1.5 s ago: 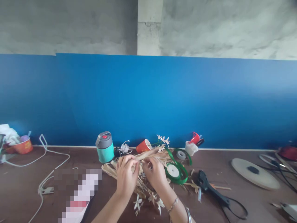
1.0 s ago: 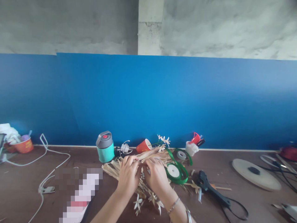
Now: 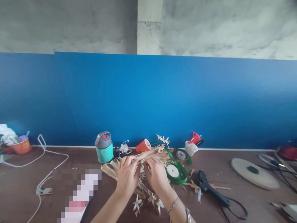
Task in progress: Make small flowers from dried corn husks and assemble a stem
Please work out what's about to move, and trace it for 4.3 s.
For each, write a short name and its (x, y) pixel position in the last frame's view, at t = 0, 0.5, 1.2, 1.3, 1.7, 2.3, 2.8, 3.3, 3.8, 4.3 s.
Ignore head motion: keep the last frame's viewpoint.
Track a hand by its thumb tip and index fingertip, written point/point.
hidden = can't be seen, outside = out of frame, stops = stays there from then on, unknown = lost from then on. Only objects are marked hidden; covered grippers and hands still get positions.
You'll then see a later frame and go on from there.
small corn husk flower: (137, 204) (137, 204) (137, 204) (137, 204) (137, 204) (137, 188) (141, 181) stops
left hand: (139, 165)/(141, 164) (138, 166)/(140, 166) (143, 167)/(143, 169) (143, 167)/(145, 170) (136, 183)/(141, 183) (138, 187)/(136, 190) (141, 181)/(140, 183) (143, 183)/(142, 184) (143, 182)/(142, 184) (144, 183)/(142, 188)
right hand: (147, 164)/(144, 165) (146, 166)/(145, 170) (143, 168)/(141, 164) (144, 168)/(144, 166) (154, 167)/(153, 166) (152, 175)/(150, 174) (151, 179)/(149, 180) (145, 180)/(147, 183) (147, 182)/(147, 185) (146, 183)/(146, 185)

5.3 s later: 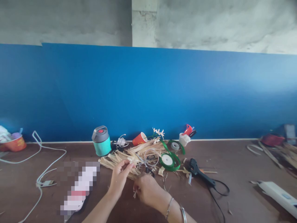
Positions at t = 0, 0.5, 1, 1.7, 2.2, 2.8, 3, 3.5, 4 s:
black hot glue gun: (198, 172) (198, 172) (193, 164) (186, 154) (149, 175) (150, 174) (150, 175) (150, 177) (151, 181)
small corn husk flower: (132, 162) (135, 163) (137, 166) (138, 165) (135, 166) (137, 166) stops
left hand: (134, 163)/(133, 166) (135, 164)/(135, 166) (138, 167)/(137, 168) (138, 166)/(138, 169) (136, 166)/(136, 172) (137, 166)/(137, 173) (137, 167)/(138, 173) (136, 169)/(137, 175) (136, 170)/(136, 177)
right hand: (139, 192)/(133, 191) (160, 160)/(154, 160) unknown

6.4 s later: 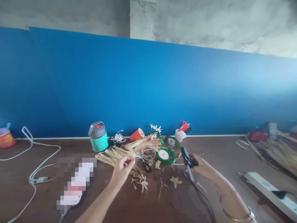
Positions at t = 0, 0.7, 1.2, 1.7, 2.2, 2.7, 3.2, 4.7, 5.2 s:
black hot glue gun: hidden (195, 155) (180, 161) (185, 165) stops

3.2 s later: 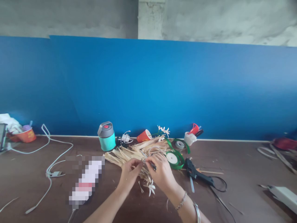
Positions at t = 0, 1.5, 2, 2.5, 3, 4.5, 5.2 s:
left hand: (143, 162)/(144, 166) (142, 165)/(144, 167) (140, 161)/(141, 164) (139, 161)/(139, 161) (143, 166)/(143, 168) (141, 164)/(141, 166) (143, 166)/(144, 169)
right hand: (149, 162)/(146, 164) (149, 163)/(147, 166) (165, 166)/(163, 165) (171, 178)/(167, 177) (147, 164)/(150, 170) (148, 168)/(150, 166) (150, 166)/(148, 170)

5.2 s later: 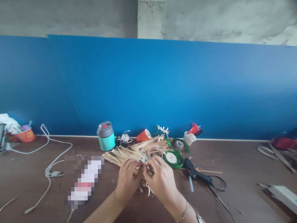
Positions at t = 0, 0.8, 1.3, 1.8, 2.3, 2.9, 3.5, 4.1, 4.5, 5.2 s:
small corn husk flower: (143, 161) (141, 163) (139, 163) (140, 163) (141, 162) (143, 160) (140, 158) (156, 169) (157, 166) (157, 166)
left hand: (142, 166)/(143, 168) (138, 166)/(142, 168) (136, 165)/(138, 167) (136, 165)/(139, 167) (138, 164)/(141, 166) (139, 163)/(141, 159) (139, 161)/(139, 161) (140, 170)/(146, 167) (140, 177)/(146, 177) (133, 172)/(141, 171)
right hand: (149, 166)/(147, 169) (146, 165)/(146, 167) (144, 164)/(147, 168) (144, 166)/(147, 168) (146, 159)/(146, 164) (148, 159)/(149, 162) (147, 158)/(148, 163) (159, 169)/(160, 173) unknown

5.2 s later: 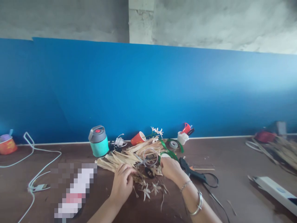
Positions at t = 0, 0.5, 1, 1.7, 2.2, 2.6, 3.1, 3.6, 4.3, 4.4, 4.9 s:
wide dried corn husk piece: hidden hidden hidden (124, 160) (124, 158) (124, 152) stops
green stem with white husk flowers: (156, 134) (156, 134) (156, 134) (156, 134) (156, 134) (156, 134) (156, 134) (156, 134) (142, 126) (142, 125) (137, 124)
left hand: (128, 176)/(136, 175) (122, 170)/(129, 165) (125, 171)/(132, 159) (124, 167)/(129, 163) (120, 161)/(123, 157) (120, 159)/(119, 156) (119, 158)/(118, 155) (120, 159)/(119, 157) stops
right hand: (166, 169)/(161, 166) (153, 166)/(151, 168) (155, 164)/(153, 166) (146, 173)/(136, 163) (150, 165)/(143, 155) (152, 169)/(146, 158) (151, 167)/(146, 160) (144, 138)/(145, 133) (138, 140)/(136, 140) (140, 140)/(137, 140) (139, 139)/(134, 138)

